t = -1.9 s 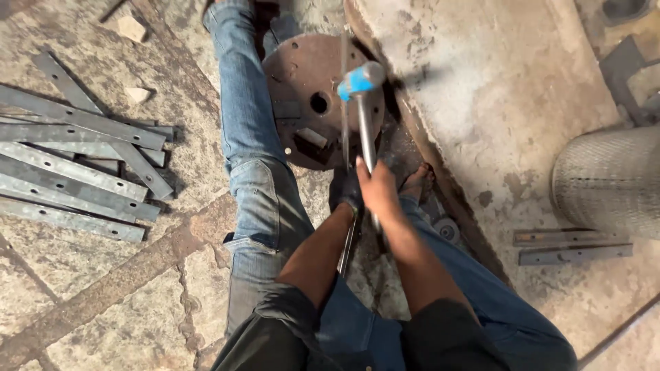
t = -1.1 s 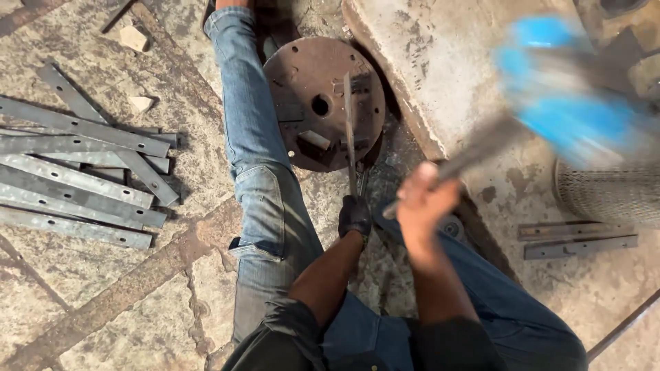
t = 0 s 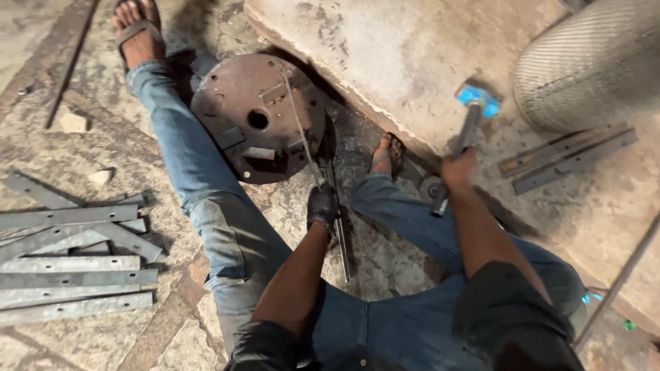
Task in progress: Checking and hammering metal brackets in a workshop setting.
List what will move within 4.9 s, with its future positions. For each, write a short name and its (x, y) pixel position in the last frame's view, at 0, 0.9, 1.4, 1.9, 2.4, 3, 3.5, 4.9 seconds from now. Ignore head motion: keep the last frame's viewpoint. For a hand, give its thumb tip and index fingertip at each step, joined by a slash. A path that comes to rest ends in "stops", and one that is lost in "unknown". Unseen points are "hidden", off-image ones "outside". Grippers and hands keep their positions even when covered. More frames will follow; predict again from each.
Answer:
flat steel bracket with slotted holes: (303, 136) (426, 154) (457, 154) (412, 169) (398, 166) (394, 165) (371, 153) (377, 162)
thin square steel rod: (339, 222) (339, 222) (327, 215) (330, 189) (365, 156) (386, 149) (362, 141) (369, 153)
left hand: (327, 186)/(332, 192) (399, 229)/(385, 215) (335, 208)/(315, 207) (334, 192)/(323, 195) (363, 159)/(368, 156) (381, 164)/(381, 165) (364, 168)/(361, 160) (353, 154)/(363, 156)
right hand: (449, 157)/(470, 149) (408, 175)/(406, 165) (434, 176)/(433, 163) (412, 168)/(406, 156) (402, 170)/(399, 162) (391, 170)/(392, 160) (364, 162)/(366, 151) (378, 162)/(379, 152)

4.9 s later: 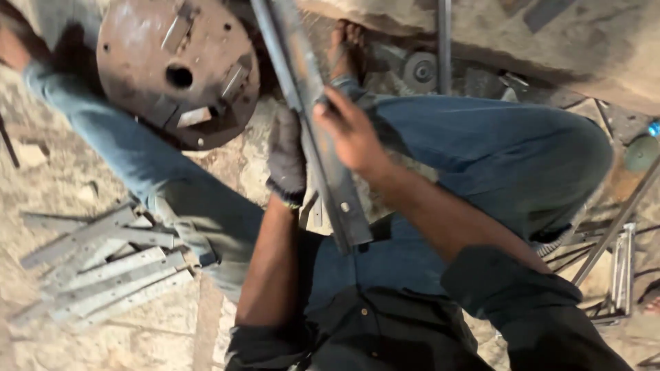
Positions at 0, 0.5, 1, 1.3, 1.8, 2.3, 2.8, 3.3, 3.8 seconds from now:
flat steel bracket with slotted holes: (320, 108) (326, 109) (326, 113) (327, 113) (328, 110) (325, 110) (345, 100) (331, 113) (328, 112)
thin square steel rod: (296, 108) (302, 112) (294, 118) (287, 122) (288, 123) (287, 121) (277, 125) (285, 121) (293, 121)
left hand: (280, 116)/(302, 106) (300, 122)/(309, 109) (297, 122)/(312, 115) (295, 121)/(316, 118) (298, 120)/(318, 117) (296, 120)/(315, 112) (288, 121)/(307, 122) (294, 118)/(308, 124) (307, 121)/(318, 121)
right hand: (317, 111)/(322, 91) (327, 115)/(324, 93) (328, 118)/(324, 93) (331, 118)/(326, 95) (333, 116)/(329, 93) (325, 117)/(325, 92) (367, 88)/(334, 92) (328, 116)/(328, 103) (325, 119)/(325, 103)

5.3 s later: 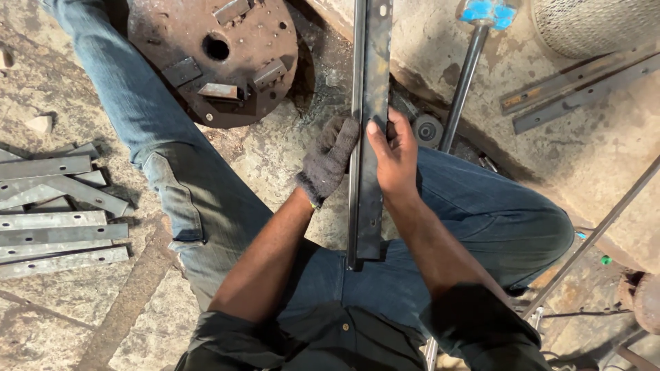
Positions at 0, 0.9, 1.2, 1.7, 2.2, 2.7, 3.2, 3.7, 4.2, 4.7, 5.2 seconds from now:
thin square steel rod: (356, 118) (352, 117) (342, 116) (354, 118) (352, 118) (354, 118) (358, 120) (354, 119) (358, 119) (353, 116) (322, 141)
left hand: (353, 126)/(358, 133) (354, 126)/(355, 134) (342, 120)/(349, 122) (355, 127)/(360, 127) (354, 127)/(359, 128) (355, 126)/(360, 128) (354, 127)/(360, 131) (351, 127)/(361, 129) (355, 124)/(363, 124) (354, 118)/(357, 127) (329, 142)/(318, 142)
right hand: (369, 126)/(374, 109) (379, 121)/(381, 105) (402, 111)/(386, 103) (371, 125)/(374, 106) (371, 124)/(375, 105) (373, 124)/(376, 105) (375, 123)/(378, 105) (372, 122)/(373, 105) (376, 120)/(378, 102) (377, 118)/(376, 99) (386, 118)/(380, 105)

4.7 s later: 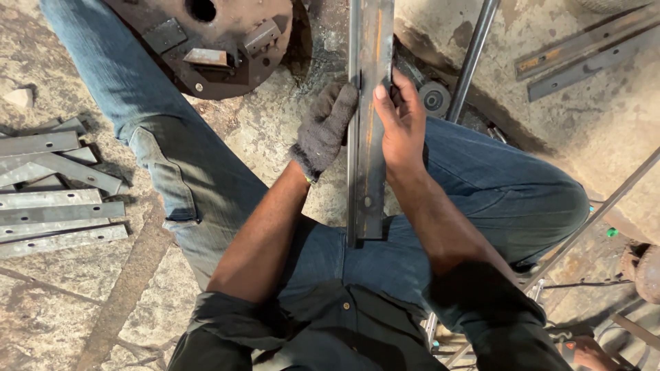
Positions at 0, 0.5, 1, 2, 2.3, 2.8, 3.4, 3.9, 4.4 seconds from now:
blue-headed hammer with steel handle: (480, 36) (480, 36) (480, 36) (508, 6) outside (273, 102) (229, 57) (391, 9) (293, 90)
flat steel bracket with slotted holes: (375, 91) (377, 97) (433, 133) (266, 45) (262, 31) (263, 27) (250, 28) (275, 37) (278, 16)
thin square steel rod: (353, 89) (319, 116) (304, 87) stops
left hand: (353, 91)/(357, 101) (326, 117)/(314, 117) (318, 103)/(325, 96) (300, 99)/(305, 111) (299, 96)/(306, 110) (302, 97)/(311, 111) (316, 101)/(307, 112) (327, 119)/(321, 122) (325, 114)/(314, 118)
right hand: (378, 90)/(379, 69) (389, 91)/(382, 76) (406, 101)/(376, 99) (492, 50)/(512, 47) (468, 37)/(480, 36) (302, 139)/(320, 144) (266, 105)/(286, 91) (323, 87)/(330, 90) (310, 130)/(334, 139)

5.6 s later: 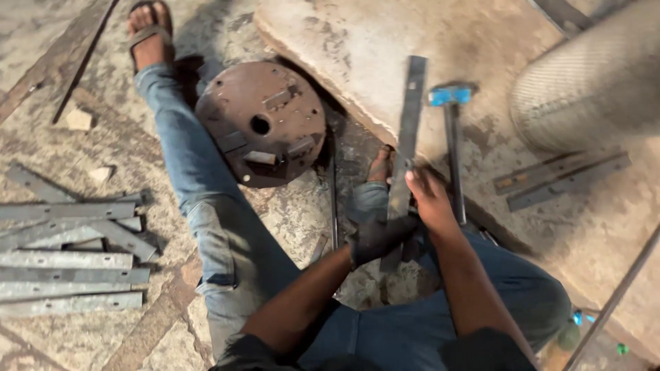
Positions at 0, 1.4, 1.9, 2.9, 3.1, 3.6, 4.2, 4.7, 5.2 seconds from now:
flat steel bracket with slotted holes: (404, 165) (440, 176) (407, 180) (409, 183) (409, 183) (410, 182) (410, 181) (442, 173) (411, 178)
thin square steel rod: (334, 201) (373, 187) (389, 165) (400, 173) (399, 173) (401, 174) (402, 171) (390, 166) (394, 168)
left hand: (404, 223)/(412, 222) (374, 184)/(372, 184) (383, 178)/(384, 183) (396, 185)/(394, 188) (396, 185)/(392, 192) (397, 183)/(398, 182) (398, 184)/(395, 190) (386, 179)/(381, 188) (391, 179)/(385, 189)
right hand: (413, 176)/(411, 175) (434, 188)/(436, 185) (403, 192)/(404, 190) (406, 190)/(407, 188) (406, 190)/(406, 188) (408, 189)/(408, 187) (404, 189)/(407, 187) (450, 183)/(424, 174) (407, 193)/(410, 192)

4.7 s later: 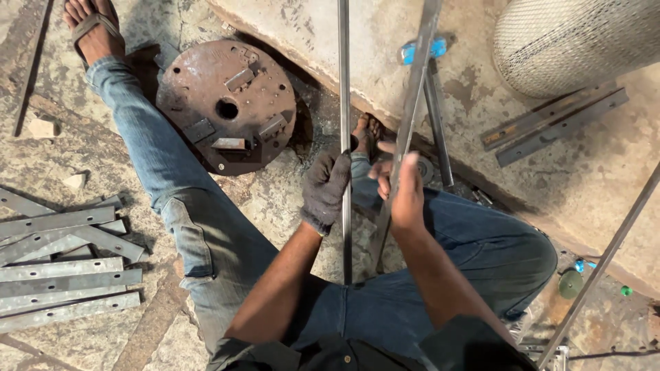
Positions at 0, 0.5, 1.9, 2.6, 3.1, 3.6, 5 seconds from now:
flat steel bracket with slotted holes: (403, 144) (374, 154) (379, 158) (378, 154) (378, 154) (376, 157) (283, 123)
thin square steel rod: (345, 144) (349, 146) (363, 153) (362, 150) (360, 151) (359, 151) hidden
left hand: (346, 159)/(344, 168) (350, 158)/(347, 169) (360, 166)/(363, 161) (359, 164)/(363, 164) (357, 163)/(361, 161) (356, 161)/(359, 163) (328, 175)/(323, 169)
right hand: (410, 155)/(386, 148) (370, 171)/(375, 168) (377, 162)/(378, 159) (376, 162)/(378, 160) (375, 162)/(377, 161) (373, 163)/(375, 161) (285, 140)/(288, 129)

